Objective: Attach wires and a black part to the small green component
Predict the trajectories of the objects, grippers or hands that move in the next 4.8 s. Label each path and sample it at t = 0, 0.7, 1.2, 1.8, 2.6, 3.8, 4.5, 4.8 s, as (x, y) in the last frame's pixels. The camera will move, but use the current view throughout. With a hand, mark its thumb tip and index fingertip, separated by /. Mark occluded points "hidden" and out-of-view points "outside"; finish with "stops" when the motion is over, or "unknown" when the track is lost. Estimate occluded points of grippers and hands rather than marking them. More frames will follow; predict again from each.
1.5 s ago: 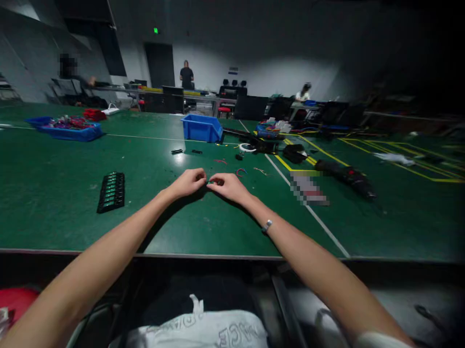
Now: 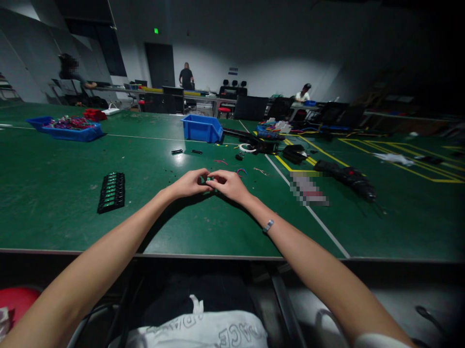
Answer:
left hand: (211, 189)/(211, 181) (210, 187)/(211, 179) (210, 187)/(211, 179) (210, 186)/(211, 176) (211, 175)/(213, 168) (210, 173)/(210, 168) (215, 180)/(215, 169) (215, 179)/(214, 169)
right hand: (208, 183)/(207, 179) (210, 181)/(208, 177) (209, 182)/(207, 177) (211, 180)/(208, 176) (213, 177)/(210, 171) (210, 179)/(209, 169) (213, 171)/(210, 169) (213, 173)/(210, 168)

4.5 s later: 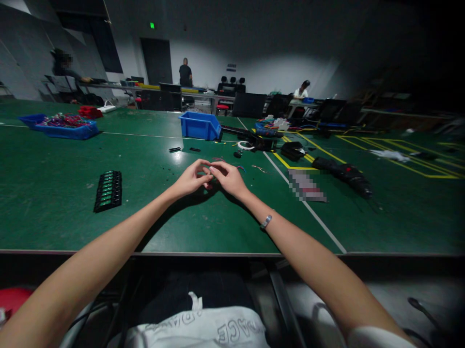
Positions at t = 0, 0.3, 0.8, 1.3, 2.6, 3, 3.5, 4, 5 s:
left hand: (213, 178)/(213, 167) (213, 176)/(212, 167) (213, 175)/(212, 170) (211, 171)/(207, 171) (209, 166)/(207, 178) stops

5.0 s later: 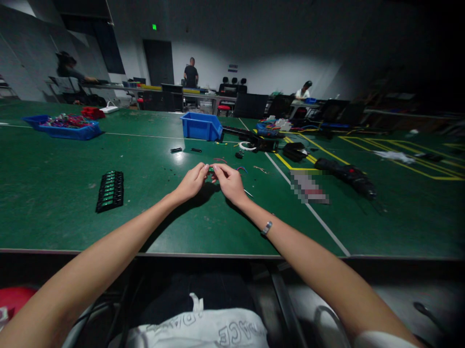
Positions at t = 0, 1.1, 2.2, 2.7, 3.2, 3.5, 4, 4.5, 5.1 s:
small green circuit board with black casing and wires: (211, 170) (213, 169) (213, 169) (213, 168) (212, 169) (211, 169) (211, 174) (211, 177) (210, 186)
left hand: (209, 167)/(206, 176) (210, 166)/(209, 176) (210, 164)/(210, 175) (210, 164)/(210, 175) (209, 165)/(209, 175) (209, 164)/(209, 175) (211, 168)/(206, 182) (211, 171)/(207, 185) (211, 182)/(209, 193)
right hand: (215, 167)/(209, 168) (217, 166)/(208, 167) (218, 165)/(209, 166) (218, 164)/(209, 167) (217, 165)/(208, 168) (216, 164)/(208, 168) (214, 167)/(209, 173) (213, 170)/(208, 174) (209, 178)/(204, 175)

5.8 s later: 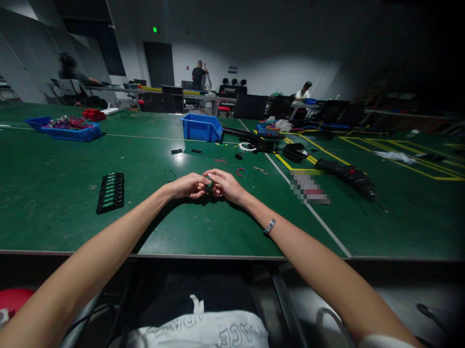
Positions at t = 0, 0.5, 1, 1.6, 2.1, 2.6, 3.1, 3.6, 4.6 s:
left hand: (210, 182)/(210, 191) (212, 178)/(203, 188) (212, 181)/(199, 189) (211, 184)/(201, 193) (212, 185)/(204, 193) (212, 187)/(209, 193) stops
right hand: (209, 176)/(204, 176) (206, 178)/(201, 181) (206, 178)/(207, 189) (204, 180)/(210, 191) (205, 182)/(210, 191) (205, 184)/(210, 191) stops

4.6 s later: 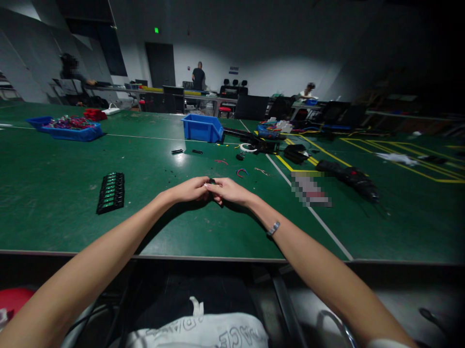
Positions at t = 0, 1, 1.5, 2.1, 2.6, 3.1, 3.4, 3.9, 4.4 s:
left hand: (213, 187)/(212, 192) (213, 187)/(212, 192) (214, 188)/(212, 192) (212, 189)/(212, 192) (214, 189)/(219, 192) (215, 188)/(215, 193) (215, 188)/(217, 191) (216, 186)/(215, 188) (218, 182)/(221, 184)
right hand: (206, 187)/(208, 194) (206, 187)/(208, 194) (207, 188)/(208, 194) (207, 189)/(207, 194) (207, 188)/(208, 190) (207, 189)/(208, 193) (207, 188)/(206, 190) (207, 187)/(204, 187) (214, 172)/(211, 181)

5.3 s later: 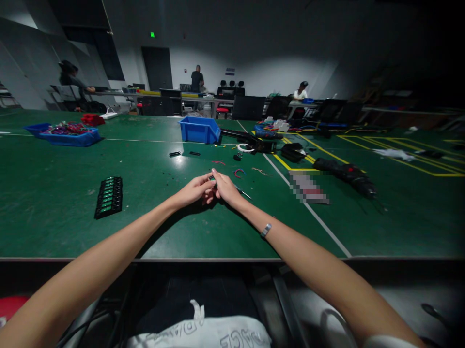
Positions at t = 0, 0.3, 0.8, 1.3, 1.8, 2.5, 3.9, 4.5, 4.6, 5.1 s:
left hand: (217, 183)/(222, 177) (217, 182)/(222, 180) (215, 180)/(217, 185) (214, 182)/(217, 185) (214, 181)/(216, 185) (213, 182)/(216, 185) (216, 182)/(217, 186) (215, 180)/(217, 186) (215, 181)/(217, 186) (209, 172)/(214, 180)
right hand: (213, 170)/(209, 182) (212, 170)/(208, 182) (204, 179)/(202, 187) (204, 181)/(203, 189) (204, 180)/(204, 187) (203, 181)/(204, 186) (210, 171)/(207, 184) (211, 171)/(208, 188) (210, 171)/(208, 187) (212, 170)/(208, 172)

